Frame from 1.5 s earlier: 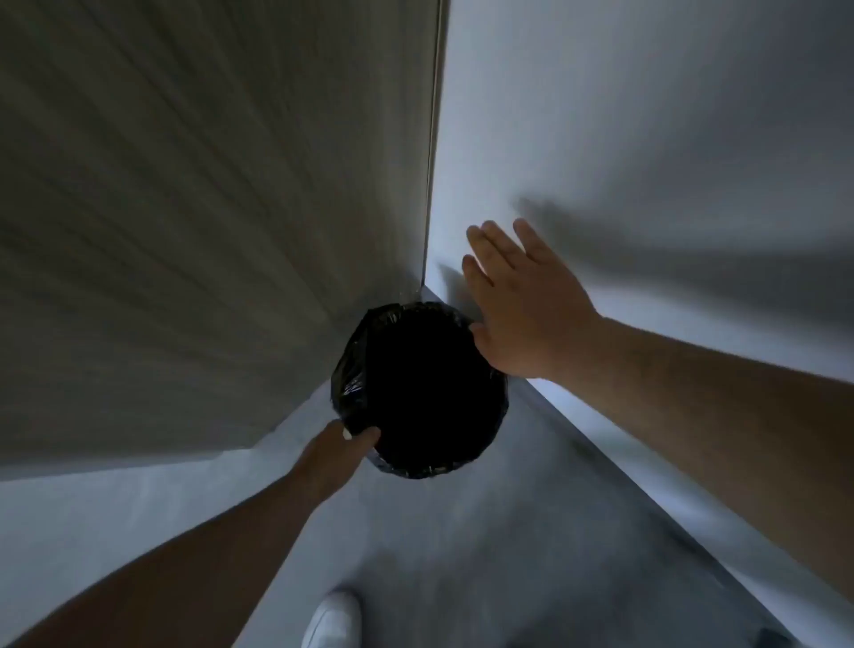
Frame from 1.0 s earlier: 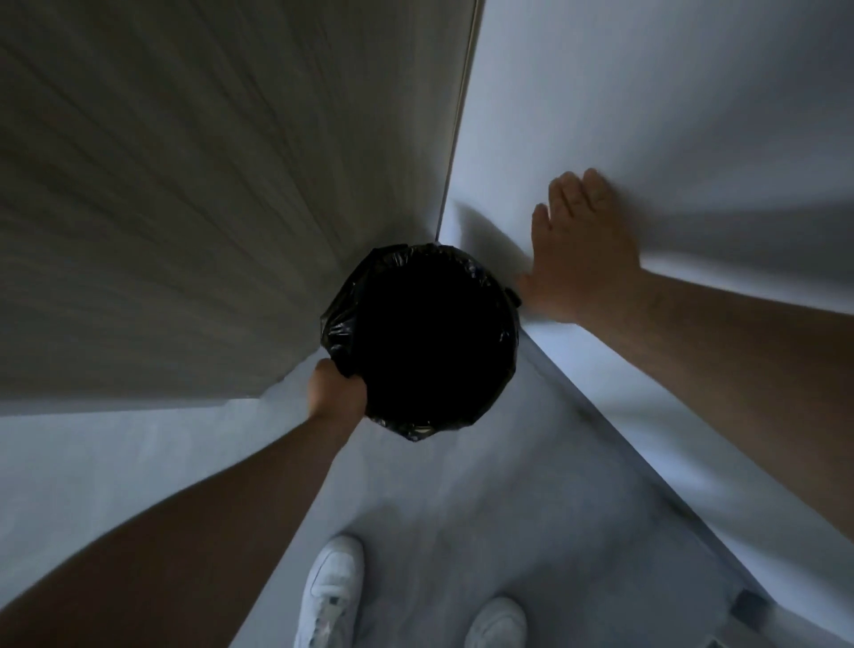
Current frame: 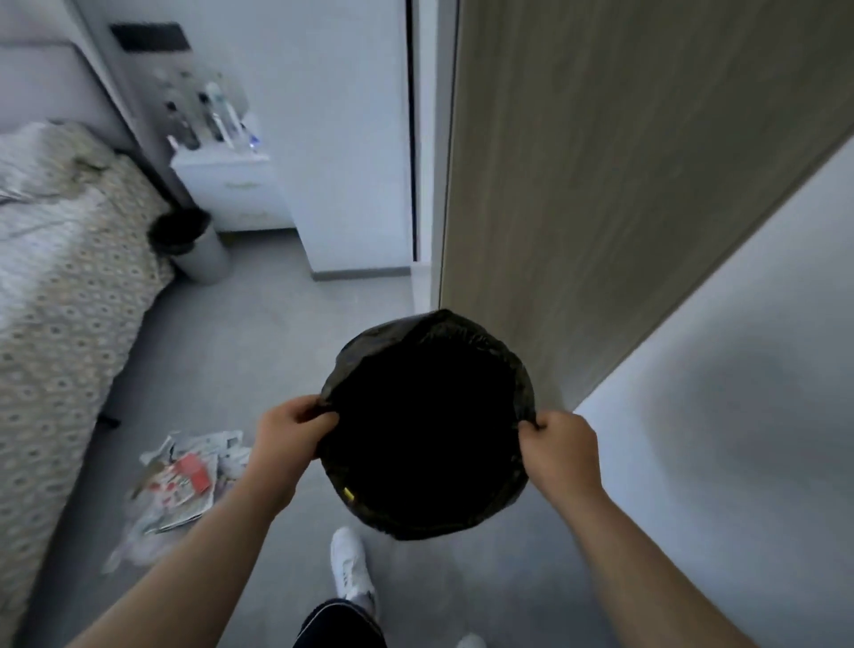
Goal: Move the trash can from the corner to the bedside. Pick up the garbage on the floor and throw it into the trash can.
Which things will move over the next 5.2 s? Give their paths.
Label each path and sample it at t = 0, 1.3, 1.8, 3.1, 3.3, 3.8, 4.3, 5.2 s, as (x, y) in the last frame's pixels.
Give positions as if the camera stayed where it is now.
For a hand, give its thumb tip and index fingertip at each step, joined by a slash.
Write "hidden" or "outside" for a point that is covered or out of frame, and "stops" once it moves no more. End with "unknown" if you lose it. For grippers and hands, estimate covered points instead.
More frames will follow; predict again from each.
trash can with black liner: (427, 425) outside outside (163, 382) (190, 391) (259, 441) stops
left hand: (335, 419)/(345, 407) outside outside (114, 381)/(117, 379) (142, 389)/(146, 386) (221, 429)/(222, 427) (229, 430)/(230, 426) (145, 479)/(139, 484)
right hand: (531, 426)/(544, 448) outside outside (205, 381)/(199, 383) (230, 394)/(225, 395) (291, 446)/(285, 450) (295, 447)/(293, 452) (181, 476)/(196, 469)

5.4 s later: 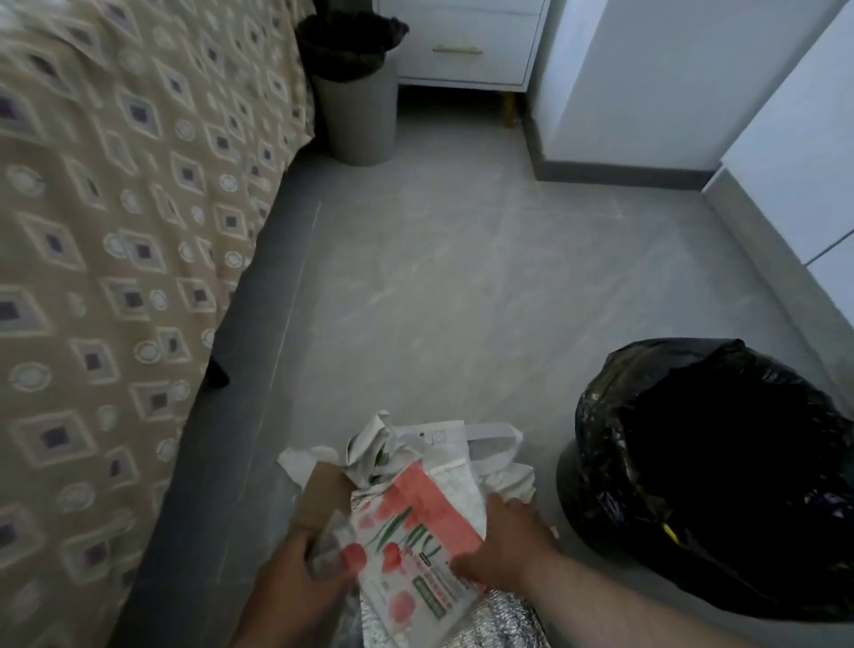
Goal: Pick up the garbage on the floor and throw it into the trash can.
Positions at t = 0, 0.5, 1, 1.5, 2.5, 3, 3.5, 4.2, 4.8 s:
red and white tulip-print packet: (412, 550) (432, 522) (447, 486) (762, 306) outside outside (733, 456) (642, 438) (653, 453)
frosted plastic bag: (334, 575) (314, 592) (265, 576) (532, 449) (738, 505) hidden hidden hidden hidden
left hand: (371, 554)/(343, 515) (321, 564)/(316, 566) (270, 508)/(256, 519) (481, 401)/(483, 397) (723, 463)/(698, 442) (687, 482)/(655, 402) (737, 543)/(650, 390) (720, 543)/(655, 392) (734, 508)/(623, 331)
right hand: (448, 563)/(480, 507) (486, 503)/(488, 499) (489, 457)/(487, 451) (821, 335)/outside outside outside (779, 445)/(805, 445) (616, 486)/(632, 427) (710, 417)/(707, 336)

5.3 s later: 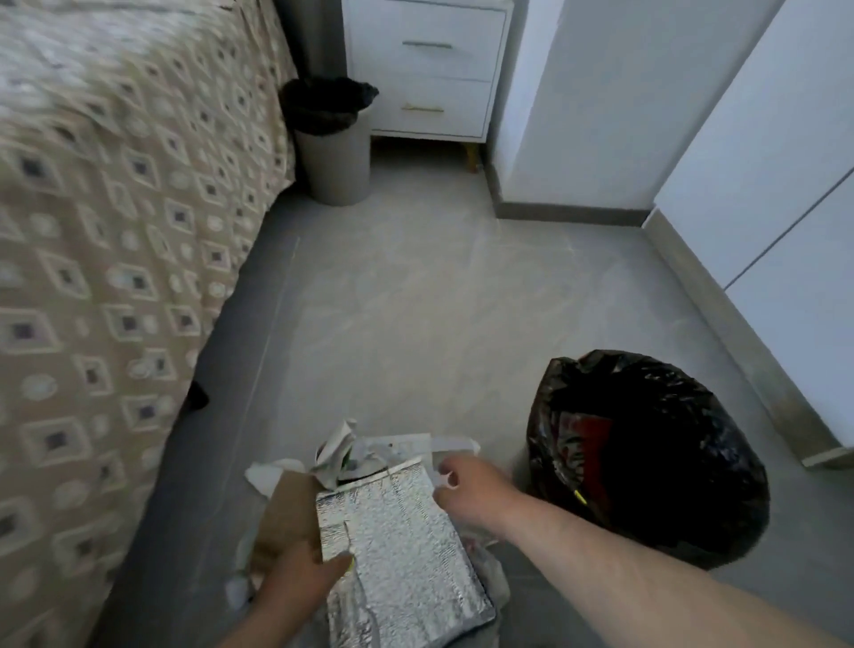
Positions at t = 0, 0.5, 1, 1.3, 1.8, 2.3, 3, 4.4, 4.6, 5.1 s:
silver foil pouch: (400, 559) (376, 564) (331, 553) (324, 543) (351, 475) (577, 413) (628, 418) (587, 455) stops
crumpled white tissue: (464, 494) (464, 494) (464, 494) (445, 508) (442, 401) (723, 354) (782, 399) (604, 493) stops
left hand: (356, 544)/(336, 563) (334, 538)/(335, 536) (288, 529)/(296, 520) (281, 524)/(296, 512) (291, 454)/(325, 461) (530, 397)/(529, 383) (640, 472)/(623, 454) (552, 416)/(563, 380) (527, 391)/(520, 354) (304, 497)/(308, 514)
right hand: (435, 490)/(439, 471) (461, 524)/(445, 522) (456, 498)/(465, 479) (469, 506)/(466, 503) (456, 404)/(460, 411) (736, 377)/(742, 388) (797, 424)/(822, 437) (584, 446)/(601, 402) (585, 398)/(596, 353) (407, 476)/(422, 436)

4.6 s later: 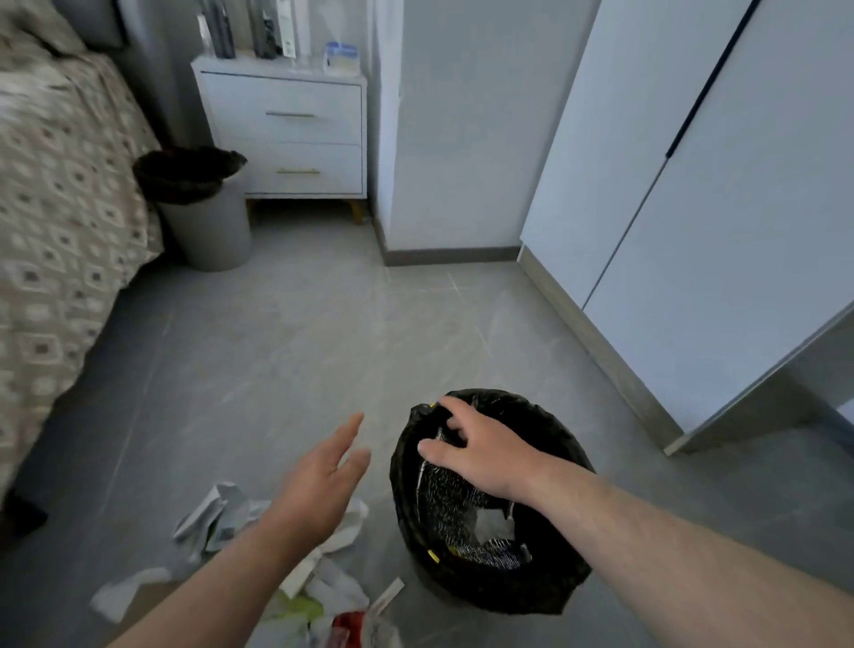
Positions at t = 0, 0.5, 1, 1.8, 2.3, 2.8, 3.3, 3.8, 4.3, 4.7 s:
brown cardboard piece: (147, 601) (147, 601) (176, 629) (154, 625) (85, 570) (365, 472) (512, 506) (529, 553) (529, 553) hidden
clear plastic wrapper with white label: outside outside outside outside (252, 549) (509, 372) (584, 392) (569, 411) (508, 499) (467, 511)
left hand: (366, 443)/(364, 406) (123, 620)/(118, 643) (165, 626)/(131, 632) (139, 628)/(133, 615) (72, 562)/(62, 555) (344, 445)/(329, 440) (488, 490)/(481, 489) (468, 470)/(466, 449) (411, 478)/(408, 441) (403, 474)/(411, 441)
right hand: (415, 442)/(439, 392) (227, 568)/(262, 514) outside/(284, 614) outside (300, 511)/(326, 500) (532, 378)/(544, 387) (596, 408)/(615, 420) (589, 419)/(612, 431) (535, 474)/(552, 473) (487, 501)/(486, 461)

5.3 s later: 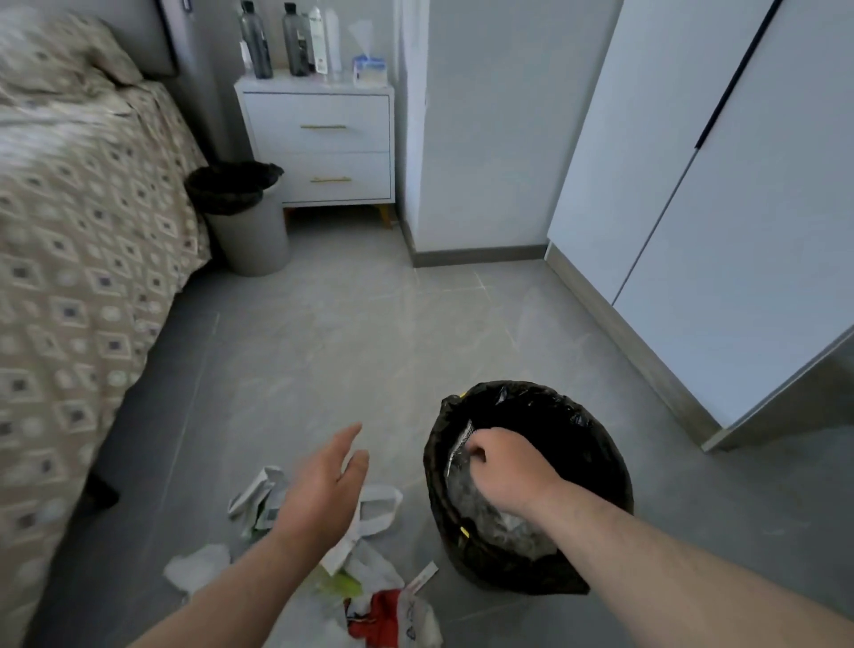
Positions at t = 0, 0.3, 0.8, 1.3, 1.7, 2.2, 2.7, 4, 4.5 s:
crumpled white tissue: (198, 568) (198, 568) (198, 568) (198, 575) (204, 578) (206, 577) (170, 541) (543, 481) hidden
white and red plastic bag: (394, 620) (394, 620) (394, 620) (371, 634) (377, 628) (374, 622) (359, 582) (653, 382) (525, 493)
left hand: (366, 447)/(362, 420) (242, 530)/(250, 543) (192, 596)/(185, 583) (215, 594)/(184, 581) (202, 623)/(200, 598) (200, 607)/(201, 615) (169, 556)/(170, 557) (503, 461)/(510, 462) (504, 524)/(455, 431)
right hand: (477, 453)/(464, 458) (376, 493)/(372, 510) (357, 576)/(353, 567) (369, 586)/(383, 580) (378, 602)/(380, 592) (383, 590)/(369, 596) (373, 534)/(360, 543) (683, 346)/(691, 338) (549, 466)/(558, 444)

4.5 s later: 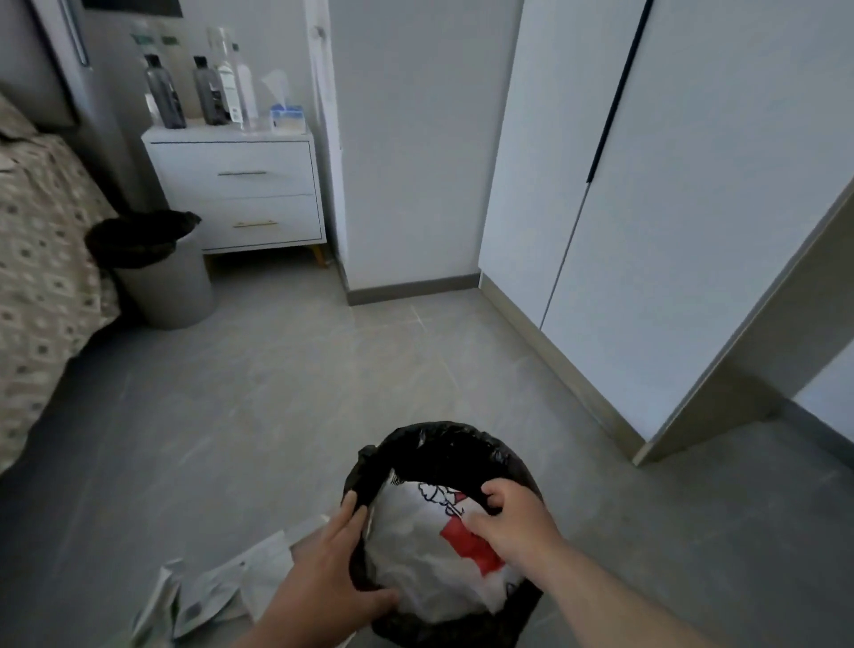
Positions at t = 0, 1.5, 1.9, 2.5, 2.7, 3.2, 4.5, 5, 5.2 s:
white and red plastic bag: (438, 548) (437, 586) stops
torn white paper bag: (233, 585) (233, 585) (233, 585) (241, 566) (217, 562) (156, 521) (464, 532) (431, 521) (431, 521)
small white paper strip: hidden hidden (342, 613) (350, 602) (322, 600) (235, 593) (528, 451) (453, 487) hidden
left hand: (410, 590)/(365, 488) outside outside (181, 598)/(172, 587) (162, 593)/(155, 589) (93, 562)/(77, 566) (450, 577)/(433, 496) (404, 562)/(342, 470) (400, 564)/(341, 466)
right hand: (462, 514)/(475, 486) (244, 640)/(247, 627) outside (338, 635)/(319, 640) (342, 634)/(331, 638) (245, 601)/(236, 611) (548, 448)/(536, 442) (466, 474)/(448, 469) (387, 531)/(407, 490)

